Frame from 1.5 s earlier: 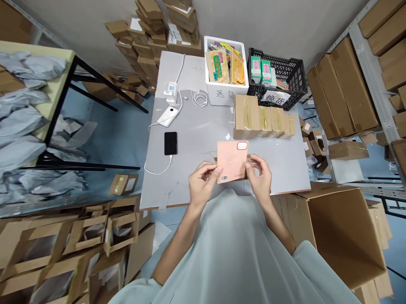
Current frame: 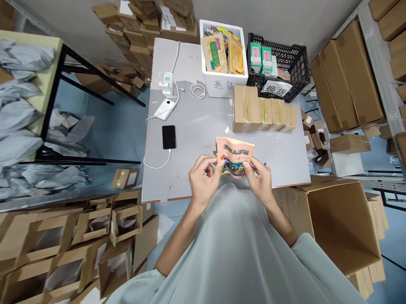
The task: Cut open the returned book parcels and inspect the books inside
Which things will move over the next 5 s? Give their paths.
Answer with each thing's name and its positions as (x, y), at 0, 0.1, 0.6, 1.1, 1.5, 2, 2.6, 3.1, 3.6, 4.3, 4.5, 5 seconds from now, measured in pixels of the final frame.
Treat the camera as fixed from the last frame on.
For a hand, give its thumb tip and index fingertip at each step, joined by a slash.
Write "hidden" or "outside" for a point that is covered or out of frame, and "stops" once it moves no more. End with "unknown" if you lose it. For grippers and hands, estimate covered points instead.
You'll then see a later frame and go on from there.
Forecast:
small pink book: (234, 157) (235, 158) (233, 145) (239, 159) (237, 163) (235, 157) (233, 164) (235, 158) (237, 168) (236, 161) (237, 161) (230, 159)
left hand: (224, 160)/(221, 165) (224, 161)/(221, 166) (229, 164)/(229, 165) (225, 162)/(224, 160) (219, 160)/(223, 159) (219, 163)/(219, 153) (219, 161)/(221, 163) (215, 163)/(213, 158) (220, 167)/(220, 170) (224, 163)/(221, 155) (223, 162)/(223, 162) (227, 157)/(224, 156)
right hand: (244, 163)/(239, 166) (245, 162)/(240, 166) (225, 168)/(229, 157) (243, 159)/(242, 157) (247, 162)/(243, 160) (249, 160)/(247, 156) (242, 161)/(242, 167) (242, 163)/(240, 162) (246, 163)/(243, 170) (242, 160)/(235, 157) (246, 159)/(238, 155) (238, 165)/(239, 160)

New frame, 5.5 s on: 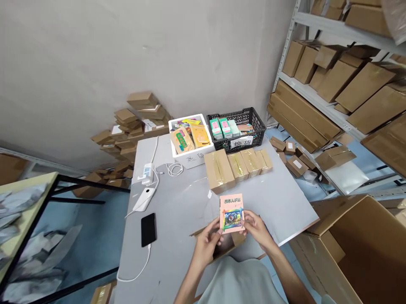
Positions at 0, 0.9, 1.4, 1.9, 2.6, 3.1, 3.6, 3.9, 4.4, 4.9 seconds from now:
small pink book: (232, 214) (246, 128) stops
opened empty cardboard box: (221, 241) (221, 241) (220, 233) outside outside outside outside outside stops
left hand: (223, 228)/(222, 217) (193, 250)/(189, 252) unknown
right hand: (239, 221)/(238, 213) (256, 218)/(255, 218) (243, 226)/(240, 224) outside unknown

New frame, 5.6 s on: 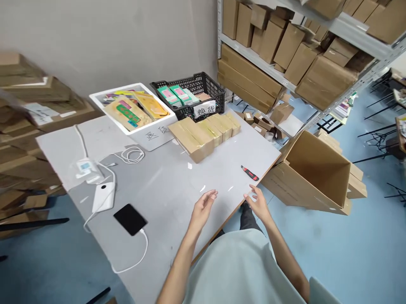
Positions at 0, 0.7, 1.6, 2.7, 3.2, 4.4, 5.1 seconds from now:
small taped parcel with white label: (232, 124) (232, 124) (245, 132) (215, 198) (218, 193) (219, 190) (220, 189)
left hand: (216, 194)/(216, 191) (238, 144)/(235, 150) (236, 154)/(234, 157) (208, 209)/(209, 211) (212, 206)/(212, 208) (216, 208)/(210, 204) (215, 206)/(212, 204)
right hand: (245, 194)/(247, 185) (231, 137)/(234, 127) (246, 141)/(248, 135) (221, 182)/(220, 185) (233, 191)/(230, 187) (234, 187)/(227, 182) (230, 182)/(228, 182)

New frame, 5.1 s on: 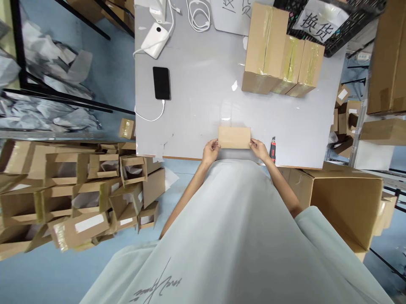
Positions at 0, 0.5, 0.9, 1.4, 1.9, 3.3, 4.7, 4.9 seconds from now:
right hand: (248, 142)/(247, 139) (249, 149)/(247, 143) (251, 142)/(249, 141) (249, 140)/(247, 140) (250, 151)/(249, 141) (250, 150)/(246, 145) (249, 151)/(247, 141) (247, 146)/(247, 141)

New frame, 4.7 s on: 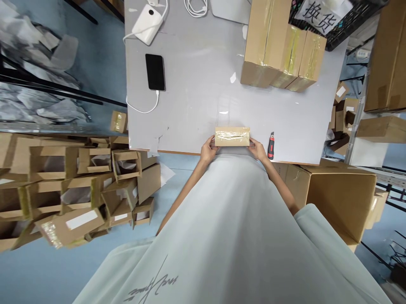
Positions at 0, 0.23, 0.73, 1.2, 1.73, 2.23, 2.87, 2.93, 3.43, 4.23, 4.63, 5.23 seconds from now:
small taped parcel with white label: (232, 137) (233, 133) (231, 136) (232, 137) (241, 139) (236, 138) (239, 137) (242, 137) (247, 136) (228, 138) (233, 132) (233, 135)
left hand: (220, 147)/(215, 135) (220, 143)/(218, 137) (216, 139)/(216, 137) (215, 137)/(217, 138) (230, 141)/(227, 138) (228, 142)/(226, 137) (227, 140)/(229, 138) (227, 139)/(228, 137) (233, 140)/(232, 137) (211, 128)/(212, 131) (216, 133)/(215, 129) (214, 134)/(214, 130)
right hand: (247, 147)/(245, 137) (245, 142)/(245, 136) (243, 140)/(244, 140) (246, 142)/(245, 138) (248, 139)/(250, 134) (241, 140)/(243, 135) (236, 143)/(235, 134) (238, 143)/(238, 134) (257, 139)/(258, 132) (243, 132)/(243, 133) (248, 135)/(248, 132) (247, 134)/(248, 133)

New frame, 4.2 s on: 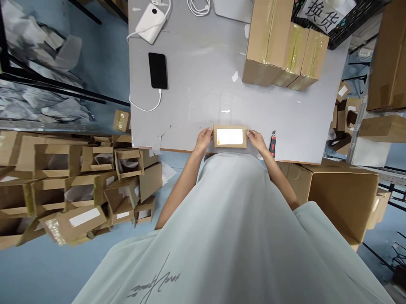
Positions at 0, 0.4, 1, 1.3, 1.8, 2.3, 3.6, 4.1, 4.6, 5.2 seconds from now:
row of three taped parcels: (285, 44) (285, 44) (285, 44) (285, 44) (285, 44) (285, 44) (285, 44) (285, 44) (282, 52) (300, 64)
left hand: (213, 126)/(214, 129) (218, 131)/(217, 128) (216, 133)/(215, 129) (218, 127)/(219, 127) (218, 138)/(218, 131) unknown
right hand: (244, 130)/(244, 131) (250, 133)/(249, 131) (249, 132)/(249, 131) (248, 128)/(248, 129) (248, 137)/(249, 131) (248, 129)/(248, 130) (238, 147)/(241, 129) (280, 92)/(298, 91) (289, 81)/(304, 83) (294, 109)/(299, 108)

